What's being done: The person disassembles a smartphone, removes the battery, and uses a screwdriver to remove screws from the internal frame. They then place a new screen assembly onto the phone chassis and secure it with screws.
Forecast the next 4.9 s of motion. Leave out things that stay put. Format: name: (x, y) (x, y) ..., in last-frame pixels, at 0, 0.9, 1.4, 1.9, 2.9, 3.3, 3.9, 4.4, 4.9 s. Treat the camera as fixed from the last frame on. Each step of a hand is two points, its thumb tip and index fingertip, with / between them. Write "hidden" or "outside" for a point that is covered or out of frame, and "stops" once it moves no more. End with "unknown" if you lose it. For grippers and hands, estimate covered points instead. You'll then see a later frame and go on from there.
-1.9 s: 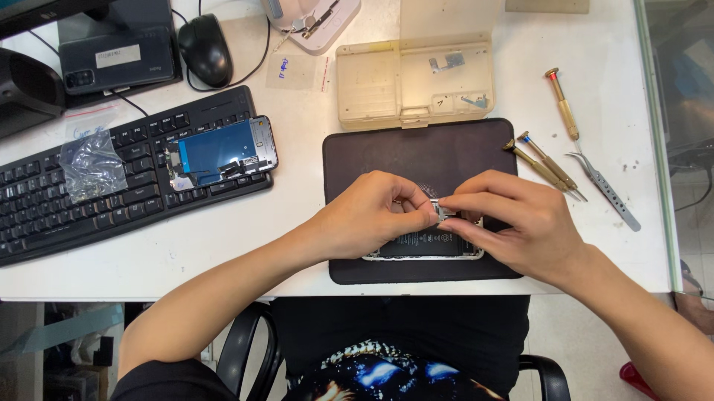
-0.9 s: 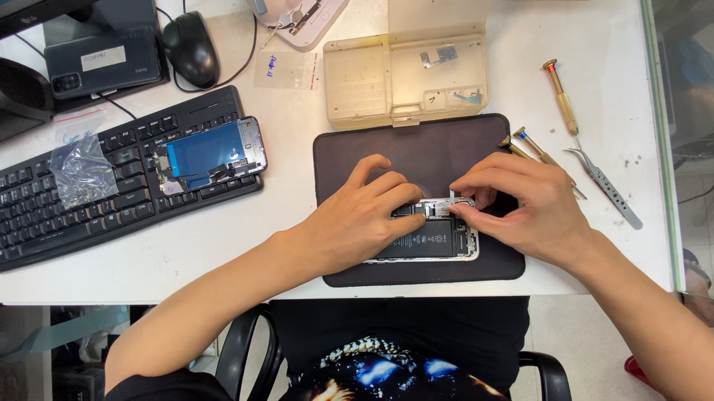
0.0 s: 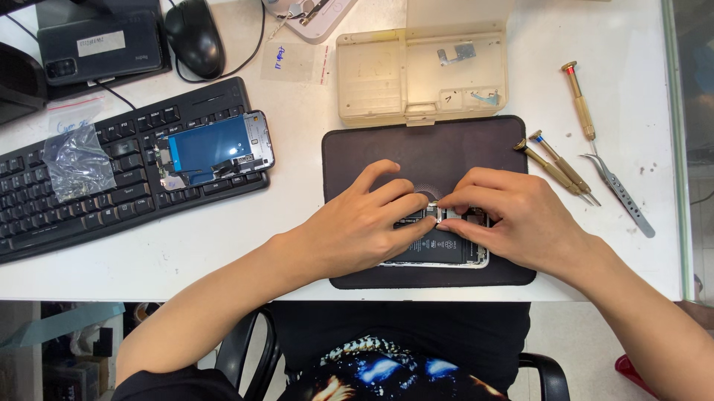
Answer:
right hand: (444, 229)/(445, 209) (451, 236)/(443, 221) (451, 235)/(438, 221) (452, 239)/(439, 225) (457, 229)/(445, 217) stops

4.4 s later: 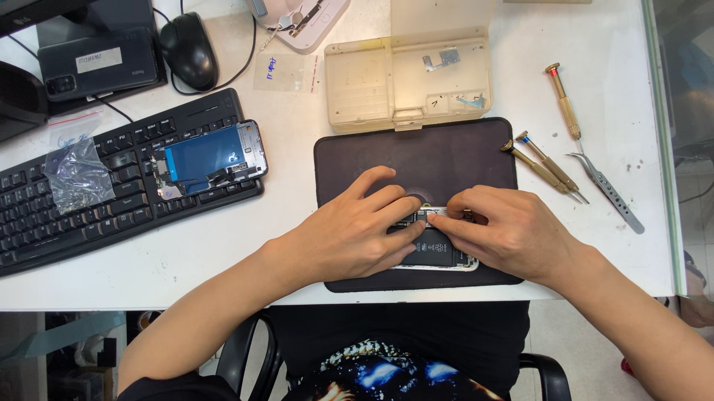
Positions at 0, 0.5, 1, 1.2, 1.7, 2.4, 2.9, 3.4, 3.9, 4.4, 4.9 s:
gold screwdriver with red band: (566, 109) (566, 109) (566, 109) (566, 109) (566, 109) outside (527, 16) (528, 35) (485, 174) (491, 167) (506, 168)
opened white phone chassis with battery: (422, 242) (422, 242) (421, 242) (423, 237) (427, 227) stops
left hand: (413, 253)/(422, 227) (413, 253)/(420, 225) (405, 284)/(418, 224) (403, 278)/(417, 220) (411, 273)/(417, 216) (414, 272)/(417, 214) (418, 268)/(418, 212) stops
right hand: (446, 233)/(433, 220) (447, 233)/(433, 219) (447, 239)/(434, 220) (448, 232)/(435, 216) (573, 147)/(581, 136) outside (506, 28)/outside (505, 42)/(549, 6) (479, 183)/(479, 172) (500, 186)/(453, 158) (502, 193)/(461, 158)

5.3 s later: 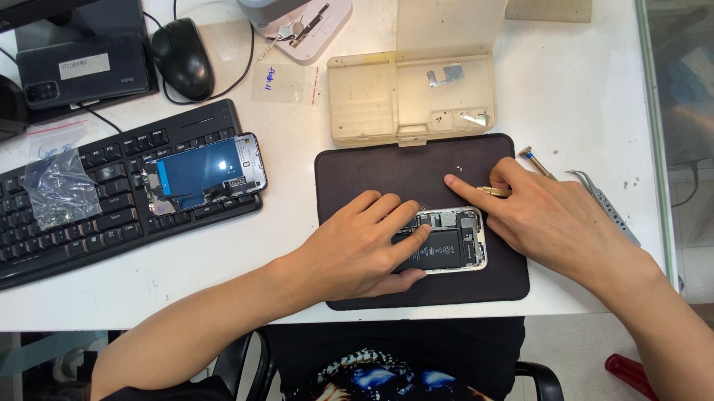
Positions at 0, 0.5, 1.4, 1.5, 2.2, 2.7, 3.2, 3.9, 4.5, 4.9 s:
gold screwdriver with red band: (494, 192) (492, 190) (477, 190) (479, 192) (515, 187) (546, 182) (569, 161) (527, 159) (521, 149) (522, 152)
right hand: (484, 220)/(448, 181) (500, 213)/(474, 173) (487, 208)/(458, 172) (481, 208)/(456, 177) (487, 211)/(461, 182) (555, 161)/(535, 149) (568, 177)/(532, 137) (506, 167)/(563, 107) (506, 153)/(551, 111) (505, 156)/(549, 108)

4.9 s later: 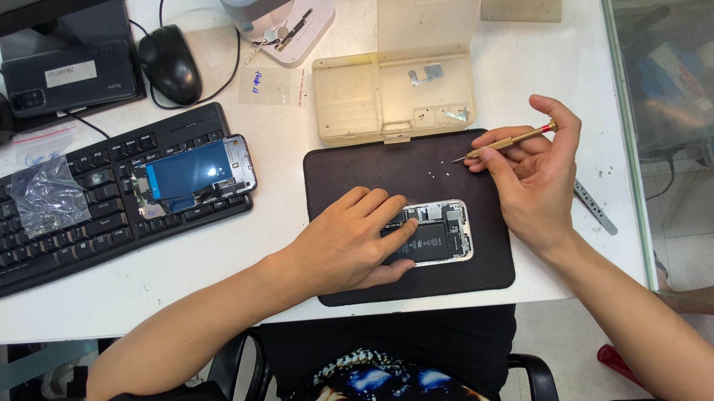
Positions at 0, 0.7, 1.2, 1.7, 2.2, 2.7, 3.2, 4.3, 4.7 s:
gold screwdriver with red band: (504, 144) (515, 163) (516, 164) (516, 164) (518, 167) (459, 191) (454, 192) (426, 199) (428, 201)
right hand: (489, 149)/(528, 101) (502, 165)/(541, 118) (502, 169)/(543, 117) (502, 168)/(542, 118) (497, 176)/(555, 123) (444, 202)/(472, 154) (439, 204)/(463, 158) (430, 206)/(418, 172) (426, 208)/(415, 177)

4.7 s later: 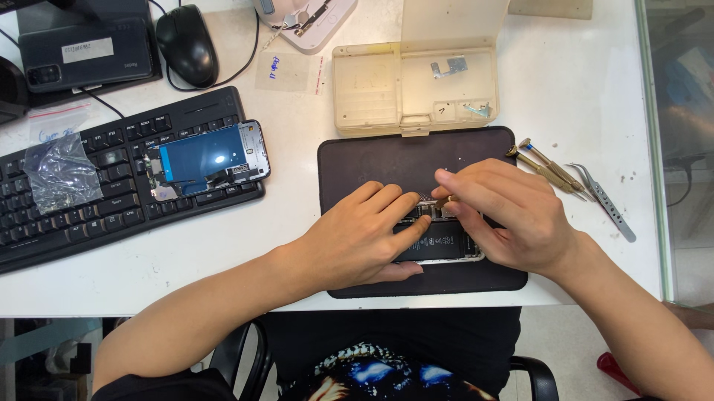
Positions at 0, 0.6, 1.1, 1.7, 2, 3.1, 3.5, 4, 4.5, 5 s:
gold screwdriver with red band: (446, 200) (445, 201) (445, 201) (446, 201) (446, 204) (457, 206) (547, 147) (520, 144) (511, 173) (470, 210)
left hand: (417, 274)/(420, 220) (417, 274)/(420, 221) (416, 275)/(420, 219) (419, 276)/(420, 221) (418, 275)/(422, 220) (418, 276)/(421, 220) (417, 276)/(421, 221) (416, 277)/(421, 222) (425, 268)/(422, 222) (422, 249)/(425, 221)
right hand: (443, 208)/(436, 175) (447, 205)/(436, 175) (442, 206)/(438, 176) (441, 210)/(437, 181) (442, 210)/(436, 181) (454, 213)/(463, 181) (538, 146)/(586, 110) (513, 144)/(549, 109) (513, 173)/(542, 129) (469, 213)/(488, 173)

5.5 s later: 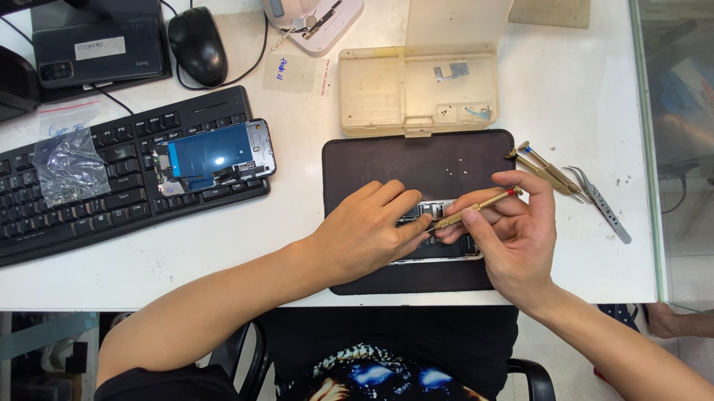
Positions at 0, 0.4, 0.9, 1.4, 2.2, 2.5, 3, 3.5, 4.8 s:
gold screwdriver with red band: (473, 209) (472, 209) (473, 211) (533, 169) (536, 172) (539, 172) (529, 175) (488, 166) (489, 170)
right hand: (473, 211)/(493, 174) (470, 212)/(490, 176) (478, 211)/(501, 174) (535, 162)/(564, 128) (538, 168)/(566, 130) (539, 169)/(569, 130) (539, 170)/(563, 128) (491, 163)/(513, 121) (491, 168)/(515, 126)

